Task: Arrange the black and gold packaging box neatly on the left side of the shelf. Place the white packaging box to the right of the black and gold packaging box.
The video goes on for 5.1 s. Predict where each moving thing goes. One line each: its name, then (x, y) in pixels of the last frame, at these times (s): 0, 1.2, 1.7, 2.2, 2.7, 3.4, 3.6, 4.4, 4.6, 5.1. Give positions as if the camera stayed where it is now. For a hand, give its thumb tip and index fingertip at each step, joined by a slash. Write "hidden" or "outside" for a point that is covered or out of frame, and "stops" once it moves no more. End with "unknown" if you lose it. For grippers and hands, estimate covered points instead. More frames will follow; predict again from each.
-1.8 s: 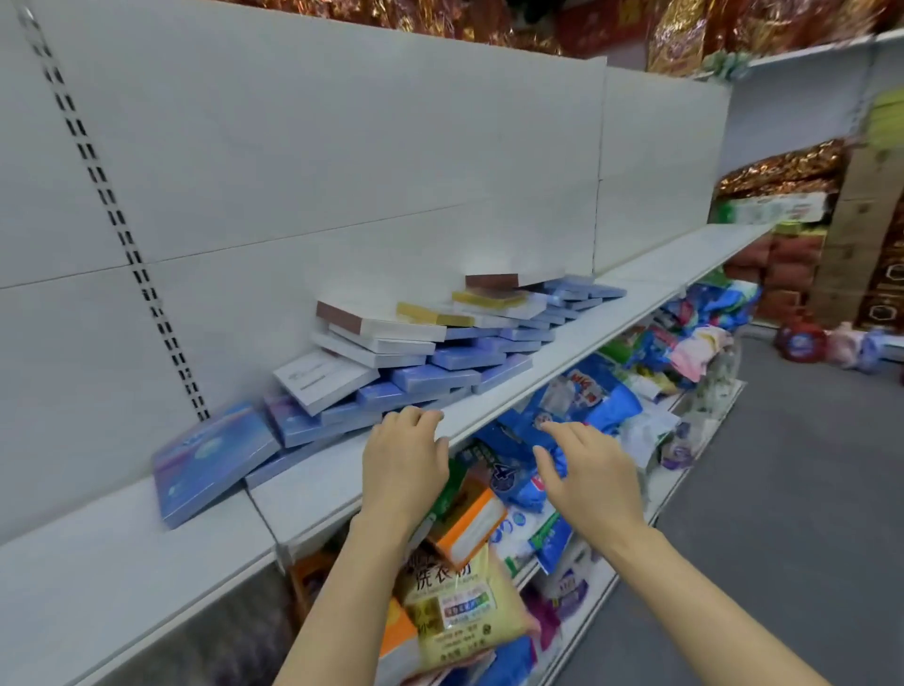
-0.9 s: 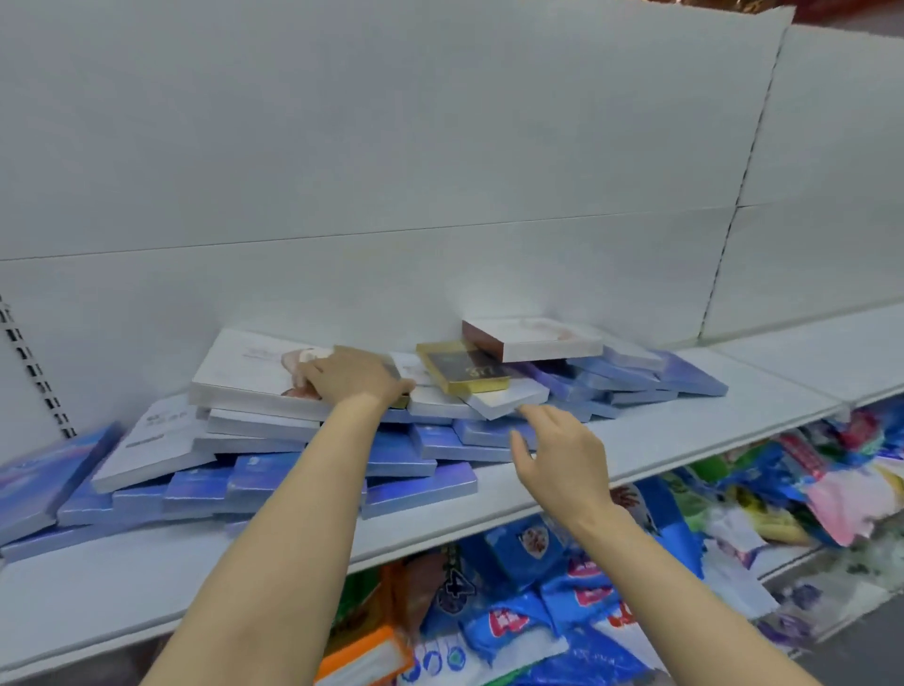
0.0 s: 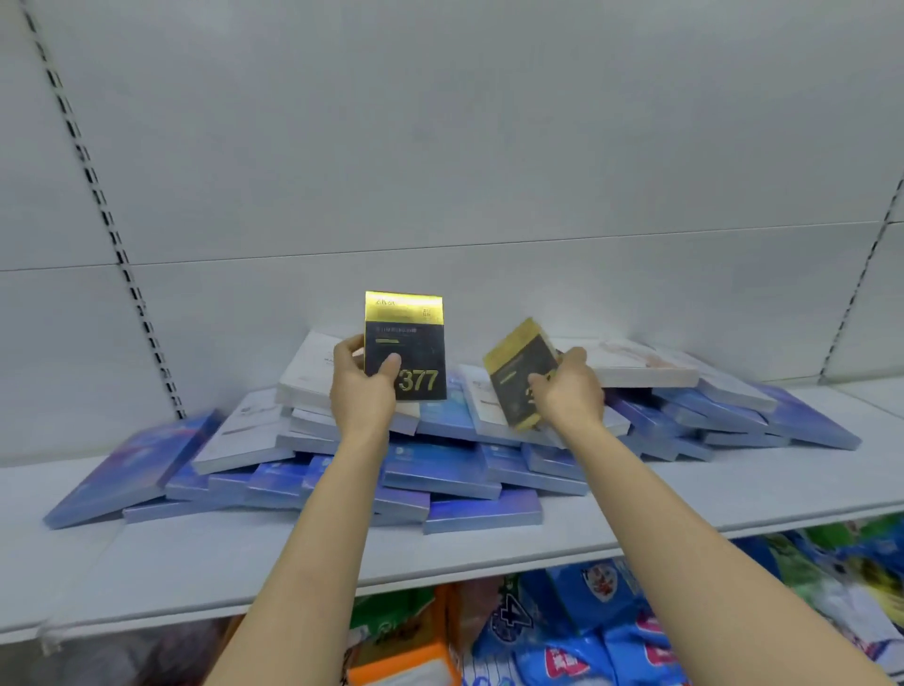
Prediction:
black and gold 377 box: (405, 347) (64, 604) outside outside outside outside outside hidden hidden hidden
black and gold 377 box: (523, 373) (274, 568) outside outside outside outside outside outside outside outside
left hand: (392, 356)/(373, 335) (12, 661)/outside outside outside outside outside outside outside outside outside
right hand: (533, 371)/(560, 365) (294, 631)/(324, 563) outside outside outside outside outside outside outside outside

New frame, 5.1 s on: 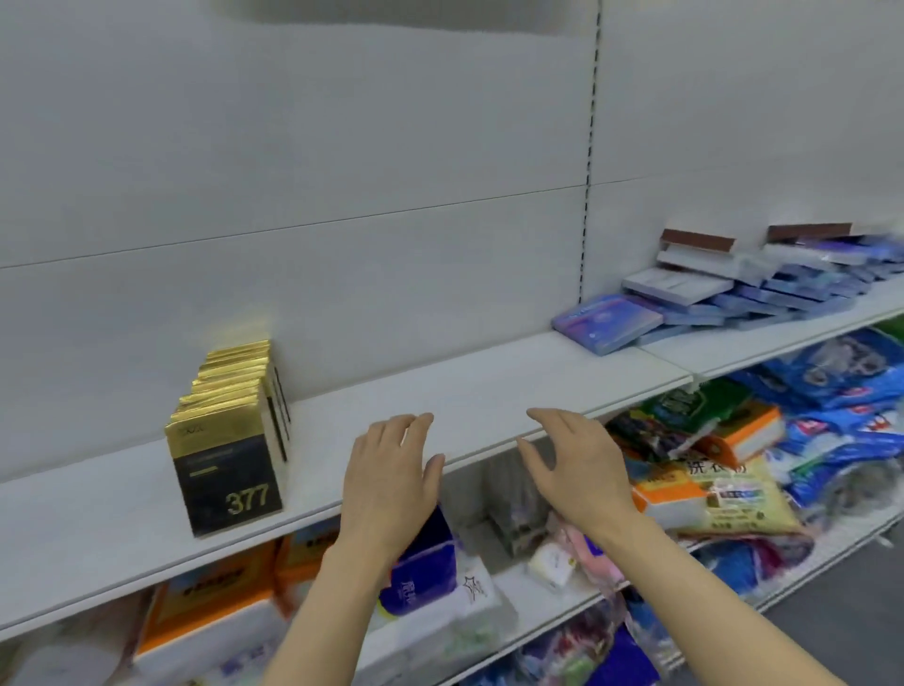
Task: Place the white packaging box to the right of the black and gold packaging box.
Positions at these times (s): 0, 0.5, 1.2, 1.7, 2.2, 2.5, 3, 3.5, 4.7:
white Marubi box with rose-gold picture: (713, 246) (713, 246) (713, 246) (719, 253) (699, 232) (762, 207) (798, 207) (788, 214) (685, 311)
white Marubi box with rose-gold picture: (826, 231) (826, 231) (826, 231) (826, 231) (826, 231) (827, 232) (833, 239) (830, 242) (811, 301)
left hand: (440, 453)/(429, 413) (665, 392)/(656, 360) (755, 290)/(741, 275) (721, 233)/(693, 252) (709, 221)/(687, 235) (766, 211)/(770, 212) (806, 206)/(803, 209) (802, 214)/(780, 211) (696, 335)/(666, 309)
right hand: (524, 438)/(530, 419) (766, 408)/(781, 382) (878, 331)/(888, 311) (900, 301)/outside (886, 264)/(873, 238) (857, 244)/(850, 232) (865, 226)/(859, 236) (872, 234)/(862, 241) (883, 305)/(870, 272)

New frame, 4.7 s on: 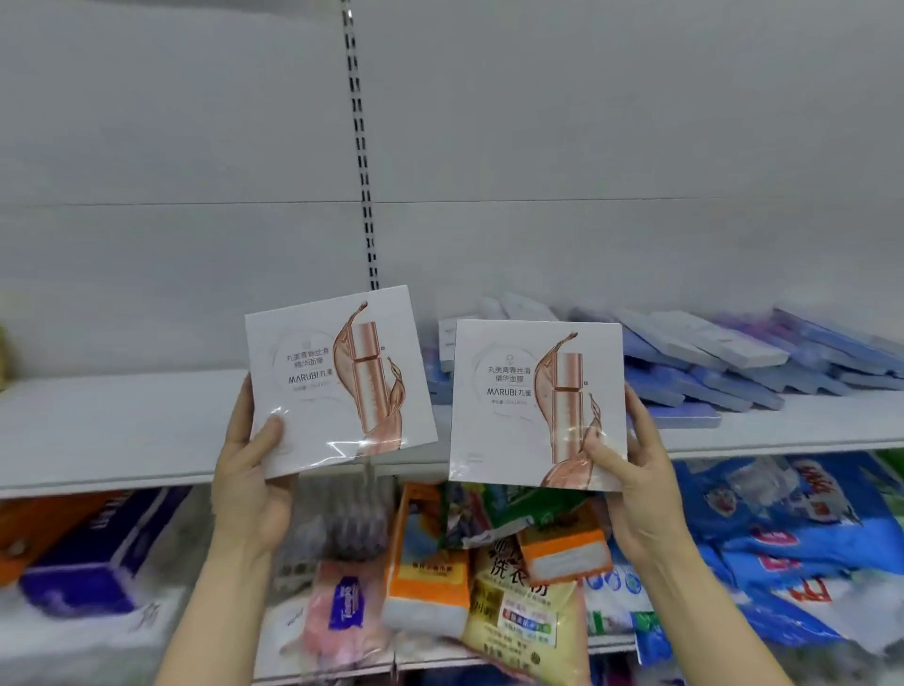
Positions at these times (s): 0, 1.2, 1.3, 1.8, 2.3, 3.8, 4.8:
white Marubi box with rose-gold picture: (340, 380) outside outside (34, 351) (64, 346) (2, 286) hidden
white Marubi box with rose-gold picture: (538, 405) (162, 395) (158, 386) (162, 370) (130, 370) (53, 353) (43, 354)
left hand: (285, 418)/(263, 375) outside outside outside (9, 368)/(4, 338) (25, 380)/(3, 326) (251, 439)/(266, 402)
right hand: (585, 439)/(613, 384) (147, 421)/(183, 369) (147, 410)/(170, 361) (141, 391)/(167, 348) (105, 383)/(135, 343) (65, 367)/(100, 334) (301, 469)/(337, 439)

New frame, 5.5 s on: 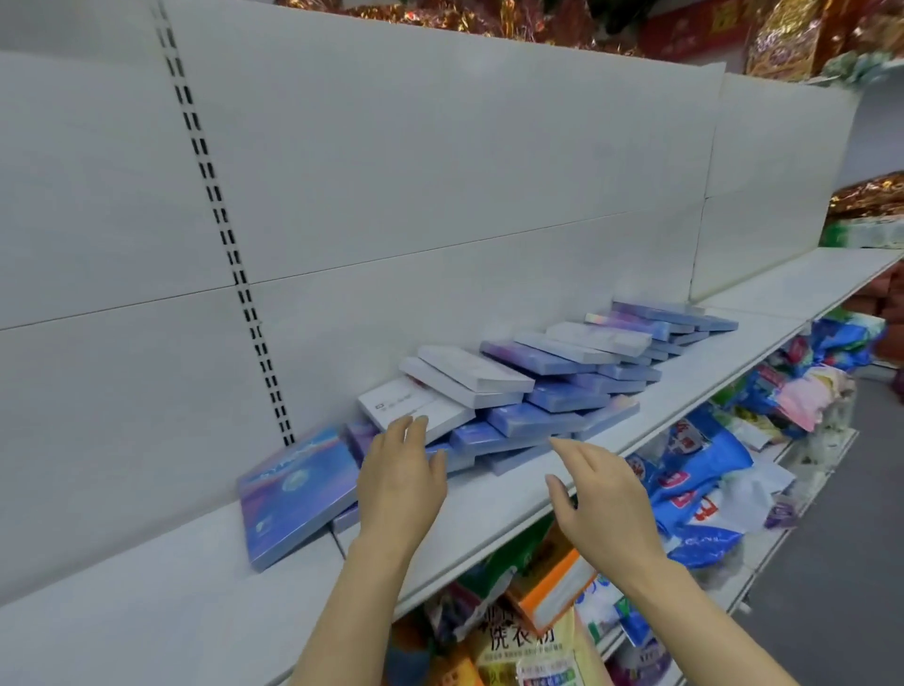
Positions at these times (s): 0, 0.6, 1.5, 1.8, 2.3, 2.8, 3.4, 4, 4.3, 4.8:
white box with red corner: (455, 389) (468, 398) (467, 354) (454, 360) (301, 453) (92, 621) outside outside outside outside
white box with red corner: (476, 369) (475, 365) (507, 343) (524, 337) (427, 406) (316, 498) (126, 558) outside outside outside
left hand: (437, 444)/(420, 411) (474, 356)/(445, 387) (442, 353)/(418, 333) (411, 373)/(380, 351) (247, 471)/(195, 445) (39, 631)/outside outside outside outside outside
right hand: (551, 484)/(554, 443) (503, 386)/(496, 385) (533, 342)/(537, 312) (553, 337)/(560, 300) (459, 406)/(470, 360) (350, 495)/(365, 433) (168, 556)/(184, 481) (22, 608)/(41, 531) outside outside

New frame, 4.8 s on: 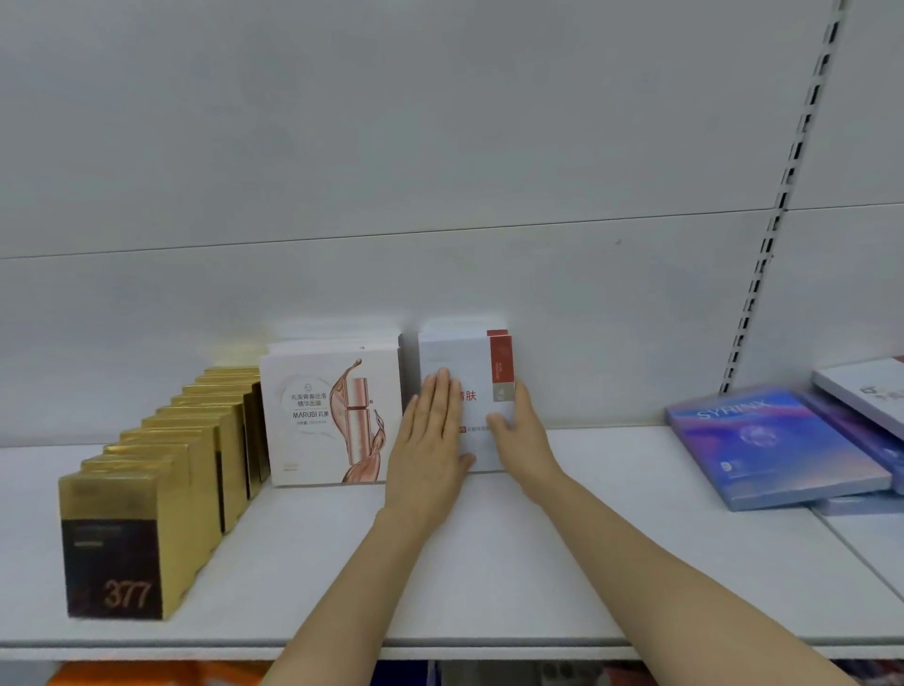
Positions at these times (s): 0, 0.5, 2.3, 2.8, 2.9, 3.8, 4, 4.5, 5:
white box with red corner: (870, 393) (870, 393) (794, 357) outside outside outside outside outside (722, 465)
white box with red corner: hidden hidden outside outside outside outside outside outside (886, 464)
left hand: (468, 453)/(445, 382) (492, 471)/(476, 403) (818, 385)/(764, 387) outside outside outside outside outside (708, 504)/(663, 452)
right hand: (498, 420)/(501, 373) (571, 440)/(582, 399) outside outside outside outside outside outside outside

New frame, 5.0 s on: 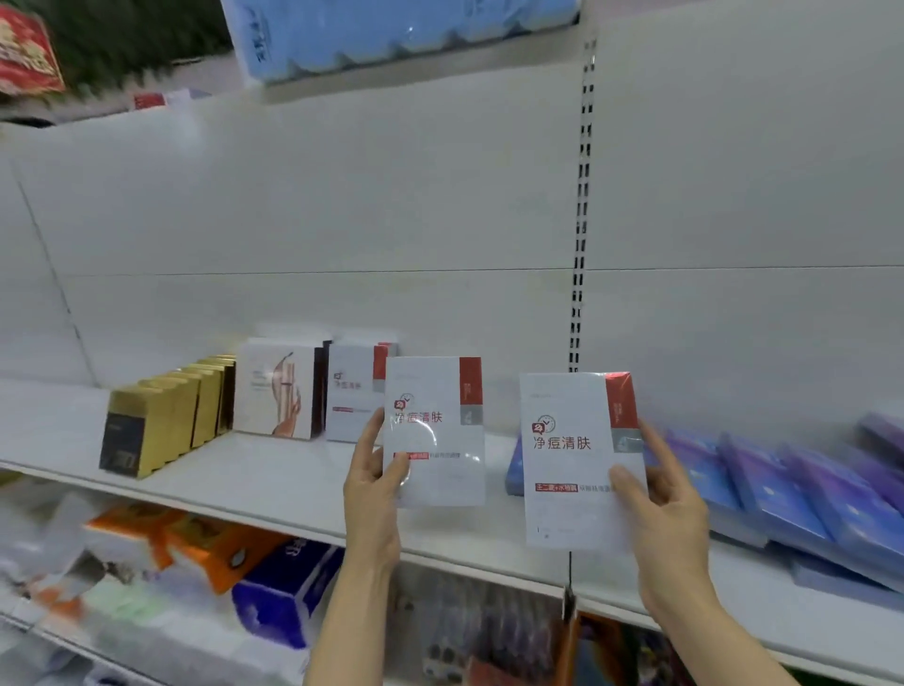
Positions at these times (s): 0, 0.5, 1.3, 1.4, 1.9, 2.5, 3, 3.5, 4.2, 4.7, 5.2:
white box with red corner: (434, 430) (350, 402) (365, 356) (365, 356) (365, 356) hidden hidden hidden hidden hidden hidden
white box with red corner: (583, 460) (458, 419) (359, 417) (362, 418) (361, 409) (355, 411) (355, 411) hidden hidden hidden hidden
left hand: (408, 449)/(383, 410) (331, 413)/(315, 382) (335, 421)/(315, 374) (348, 457)/(324, 388) (346, 465)/(328, 389) (414, 475)/(417, 432) (668, 613)/(671, 566) outside outside outside outside
right hand: (614, 467)/(637, 417) (470, 426)/(492, 385) (373, 427)/(383, 397) (368, 427)/(385, 397) (363, 423)/(375, 398) (452, 464)/(482, 445) (788, 671)/(836, 631) outside outside outside outside

